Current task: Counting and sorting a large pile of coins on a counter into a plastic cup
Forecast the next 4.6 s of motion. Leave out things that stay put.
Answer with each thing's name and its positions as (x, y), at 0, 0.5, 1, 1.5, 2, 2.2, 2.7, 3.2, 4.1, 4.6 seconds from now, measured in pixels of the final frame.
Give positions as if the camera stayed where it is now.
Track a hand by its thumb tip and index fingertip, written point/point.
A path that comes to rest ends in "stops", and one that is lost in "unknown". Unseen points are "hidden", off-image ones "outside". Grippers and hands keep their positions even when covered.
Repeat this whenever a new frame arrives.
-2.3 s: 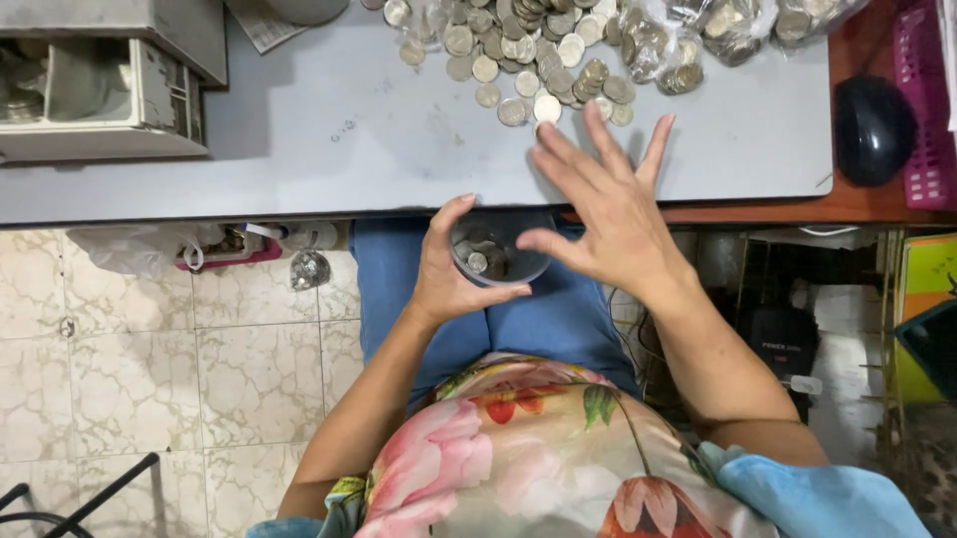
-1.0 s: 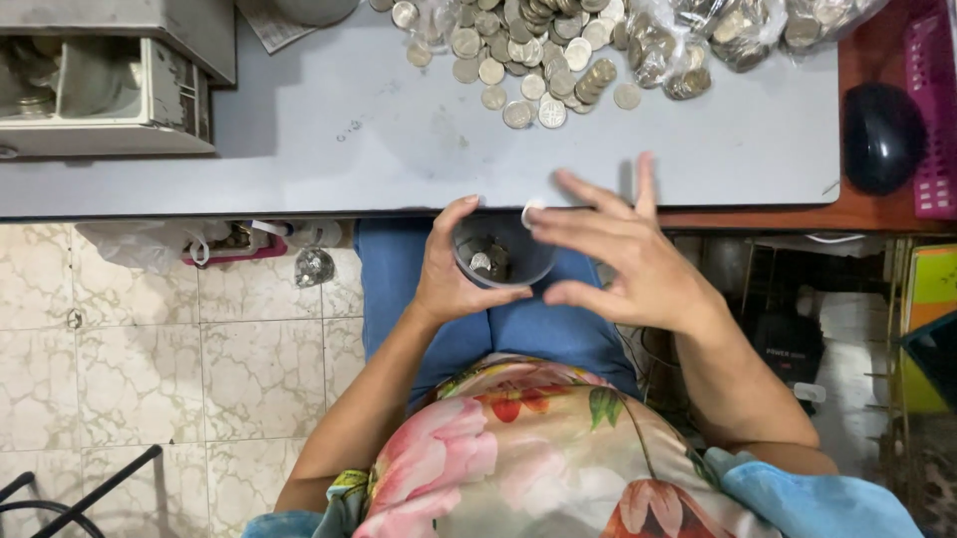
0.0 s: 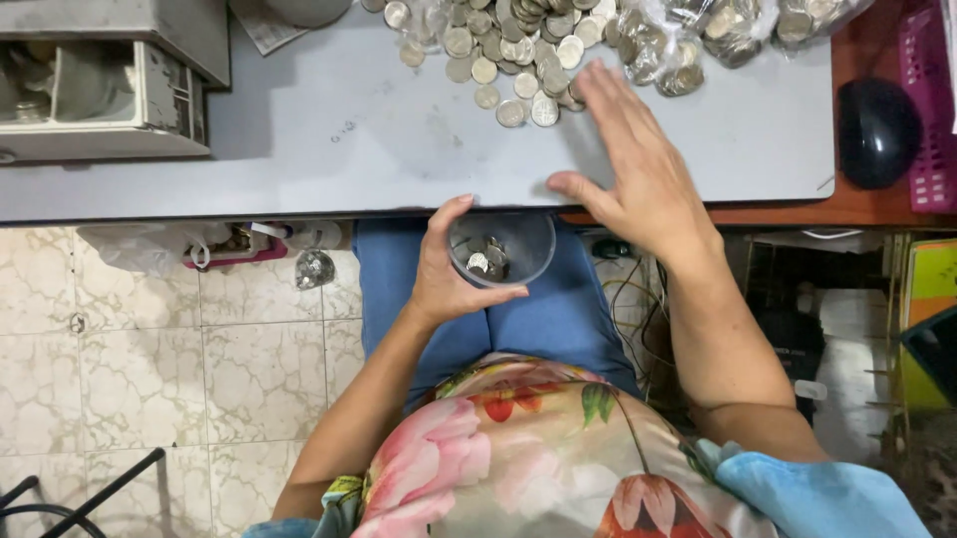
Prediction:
silver coin: (544, 112) (544, 112) (544, 112) (544, 112) (508, 191) hidden hidden hidden hidden hidden
right hand: (550, 187)/(583, 82) (552, 186)/(584, 89) (551, 185)/(583, 94) (531, 239)/(546, 160) (515, 283)/(505, 206) (520, 213)/(536, 117) (516, 218)/(528, 135) (513, 225)/(510, 181) (556, 5)/outside unknown

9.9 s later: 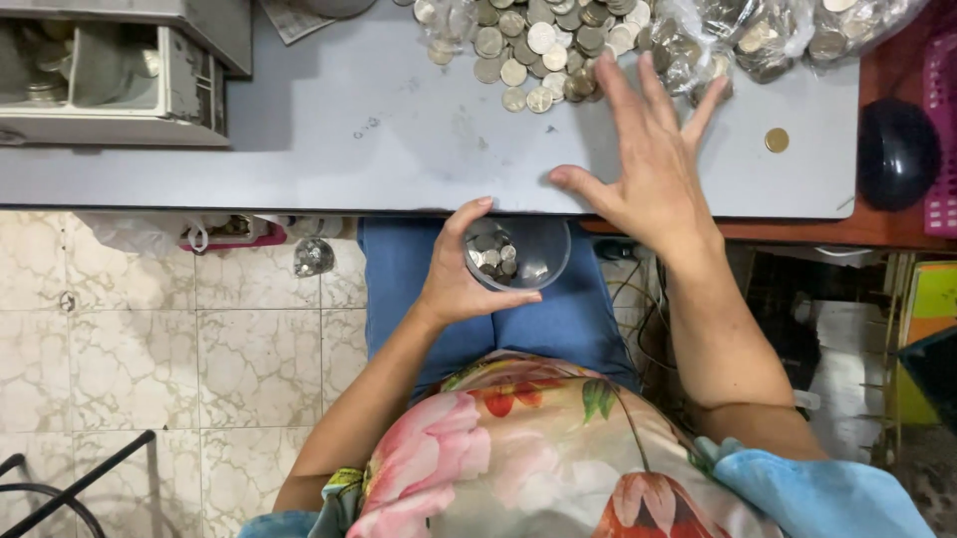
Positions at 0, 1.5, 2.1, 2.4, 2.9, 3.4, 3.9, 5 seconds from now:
right hand: (550, 180)/(607, 60) (541, 190)/(577, 96) (562, 235)/(575, 163) (538, 208)/(558, 106) (548, 215)/(567, 115) (552, 215)/(567, 116) (548, 253)/(545, 175) (585, 142)/(618, 43)

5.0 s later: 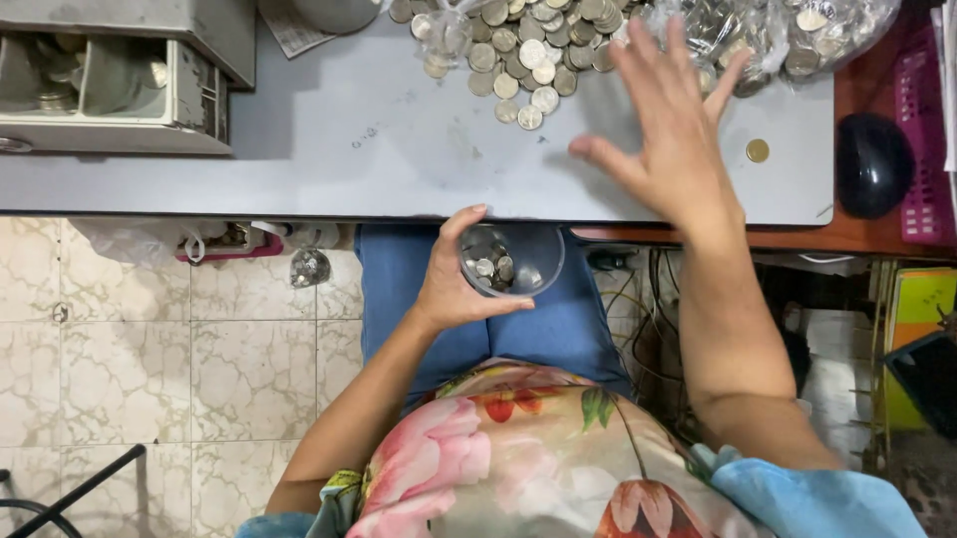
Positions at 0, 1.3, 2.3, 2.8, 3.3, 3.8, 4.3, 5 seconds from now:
right hand: (572, 152)/(603, 60) (590, 182)/(618, 79) (528, 259)/(546, 156) (532, 284)/(524, 198) (531, 248)/(526, 230) (550, 260)/(542, 174) (570, 198)/(599, 97) (516, 285)/(499, 199)

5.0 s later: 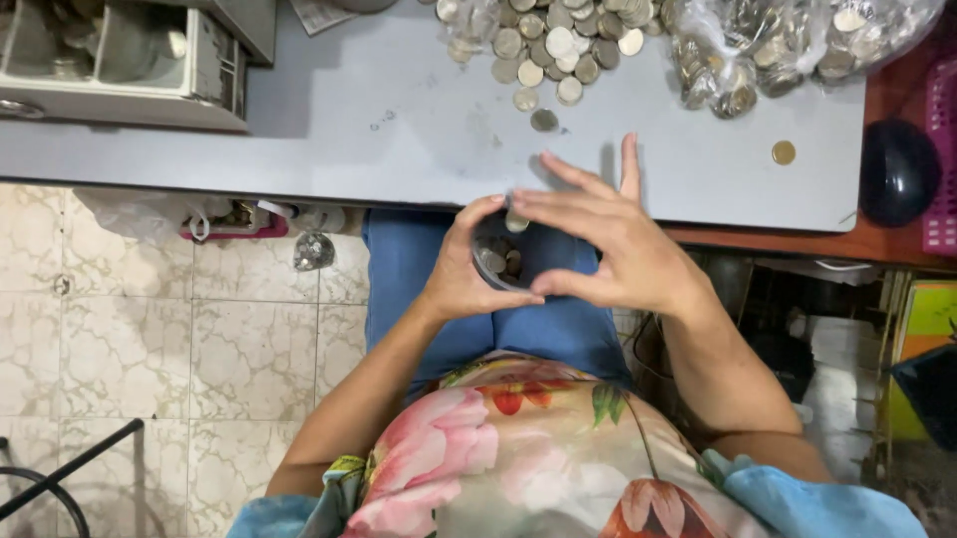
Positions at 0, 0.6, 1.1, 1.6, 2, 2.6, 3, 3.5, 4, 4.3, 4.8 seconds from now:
right hand: (533, 277)/(519, 188) (539, 209)/(561, 105) (532, 211)/(554, 107) (556, 229)/(564, 150) (505, 211)/(517, 116) (568, 222)/(568, 143) (576, 254)/(556, 179) (572, 158)/(606, 43) (555, 267)/(573, 168) (533, 249)/(550, 137) (544, 276)/(543, 182)

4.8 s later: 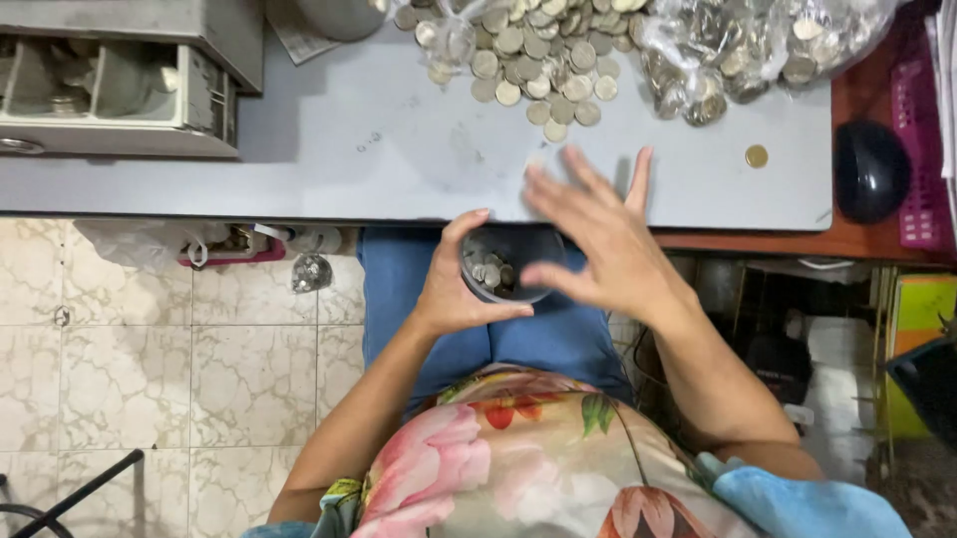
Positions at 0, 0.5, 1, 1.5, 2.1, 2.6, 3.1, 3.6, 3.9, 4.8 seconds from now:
clear plastic cup: (511, 265) (507, 266) (512, 261) (502, 260) (513, 243) (521, 264) (532, 265) stops
left hand: (526, 312)/(483, 218) (525, 311)/(481, 213) (532, 308)/(488, 210) (518, 309)/(483, 206) (533, 293)/(481, 196) (540, 309)/(497, 214) (547, 311)/(511, 216) stops
right hand: (527, 286)/(522, 196) (534, 311)/(521, 236) (555, 212)/(563, 142) (553, 197)/(555, 137) (547, 167)/(560, 100) (553, 271)/(544, 216) (574, 283)/(558, 210) (565, 296)/(547, 224) (563, 253)/(564, 169) (583, 199)/(600, 127)

